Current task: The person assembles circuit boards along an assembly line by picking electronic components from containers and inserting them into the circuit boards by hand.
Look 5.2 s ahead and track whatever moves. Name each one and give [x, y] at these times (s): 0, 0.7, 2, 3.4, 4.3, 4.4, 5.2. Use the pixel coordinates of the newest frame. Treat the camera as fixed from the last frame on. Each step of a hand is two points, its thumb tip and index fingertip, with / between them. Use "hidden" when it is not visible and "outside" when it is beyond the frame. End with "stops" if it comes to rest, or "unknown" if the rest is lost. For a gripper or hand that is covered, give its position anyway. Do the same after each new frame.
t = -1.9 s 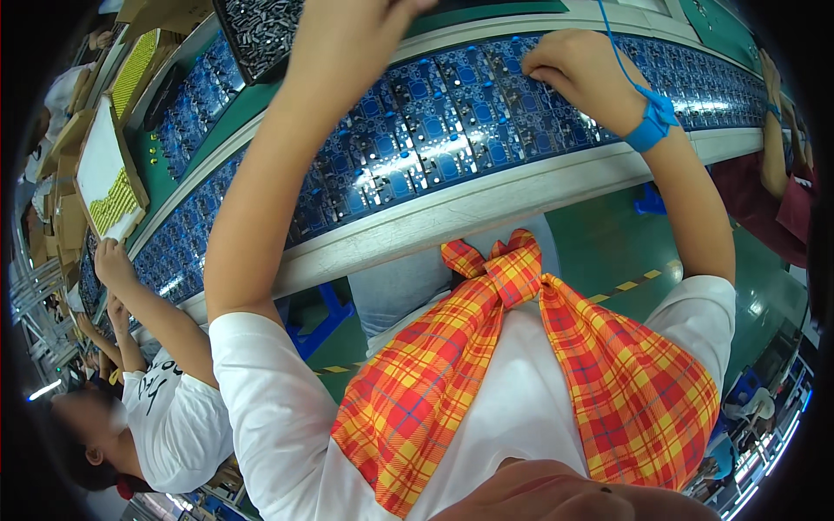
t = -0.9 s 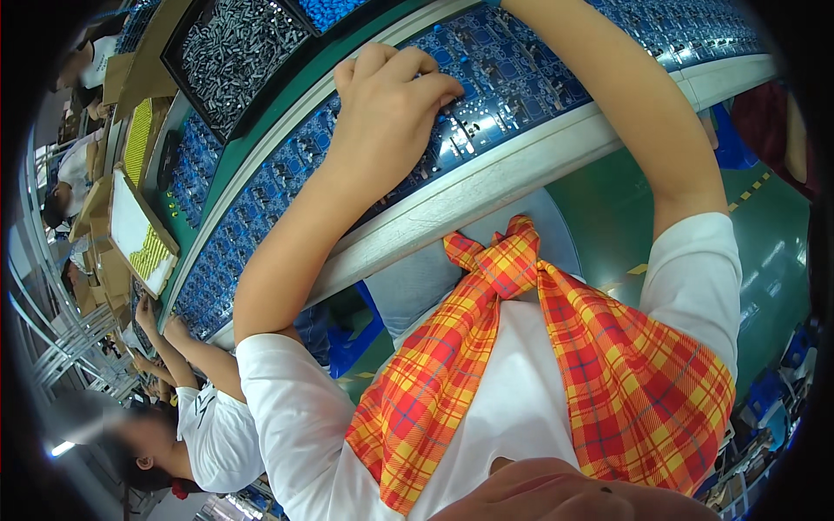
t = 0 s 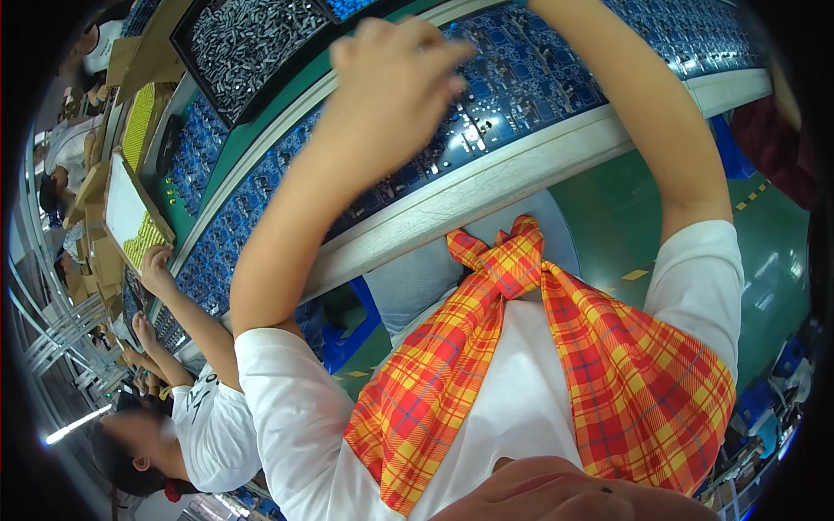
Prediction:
left hand: [439, 73]/[452, 57] [260, 35]/[255, 35] [456, 131]/[467, 125] [487, 178]/[495, 159] [566, 167]/[597, 125] [568, 164]/[596, 124] [295, 28]/[289, 24]
right hand: outside [517, 88]/[507, 82] outside outside outside outside outside

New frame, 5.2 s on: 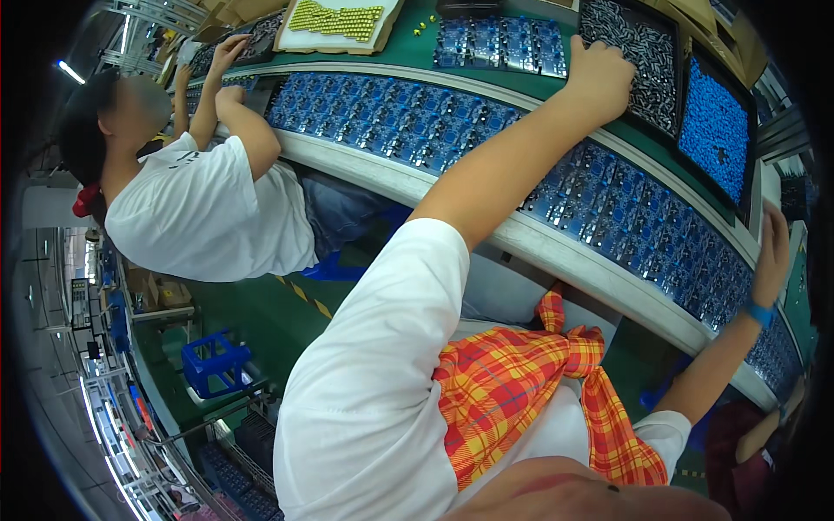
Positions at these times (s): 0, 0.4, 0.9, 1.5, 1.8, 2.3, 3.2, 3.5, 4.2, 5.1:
small blue component: hidden hidden hidden hidden hidden [736, 287] [686, 209] hidden hidden hidden
small black capacitor: hidden hidden hidden hidden hidden hidden [682, 207] [680, 221] [674, 223] hidden
left hand: [627, 86]/[626, 77] [628, 87]/[629, 80] [650, 96]/[652, 92] [696, 126]/[689, 119] [704, 133]/[696, 127] [713, 144]/[706, 140] [679, 207]/[681, 200] [674, 215]/[677, 212] [668, 215]/[674, 221] [702, 143]/[699, 137]
right hand: [764, 222]/[763, 205] [735, 361]/[739, 352] [734, 358]/[734, 349] [729, 359]/[729, 352] [730, 357]/[729, 353] [741, 301]/[741, 291] [693, 213]/[693, 205] [748, 197]/[750, 187] [758, 207]/[756, 204] [727, 233]/[726, 225]

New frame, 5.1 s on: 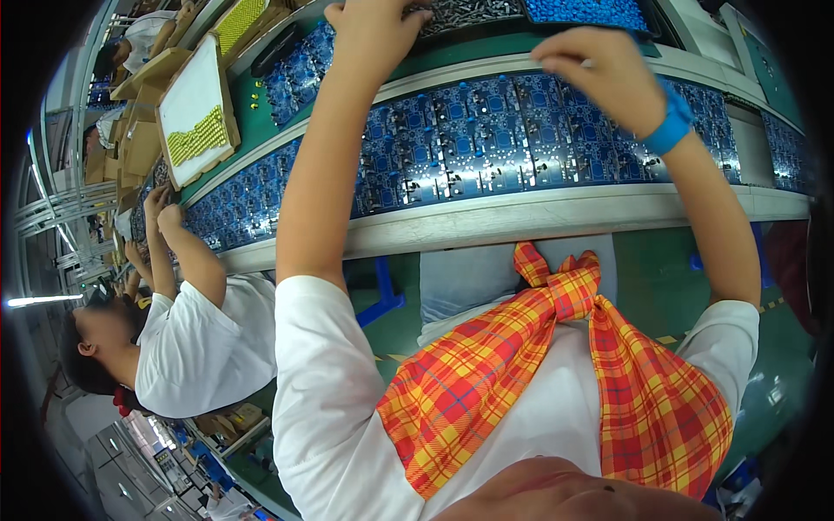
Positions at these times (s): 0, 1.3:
small blue component: [536, 60] [500, 77]
left hand: [436, 10]/[434, 7] [446, 114]/[452, 105]
right hand: [548, 59]/[545, 51] outside

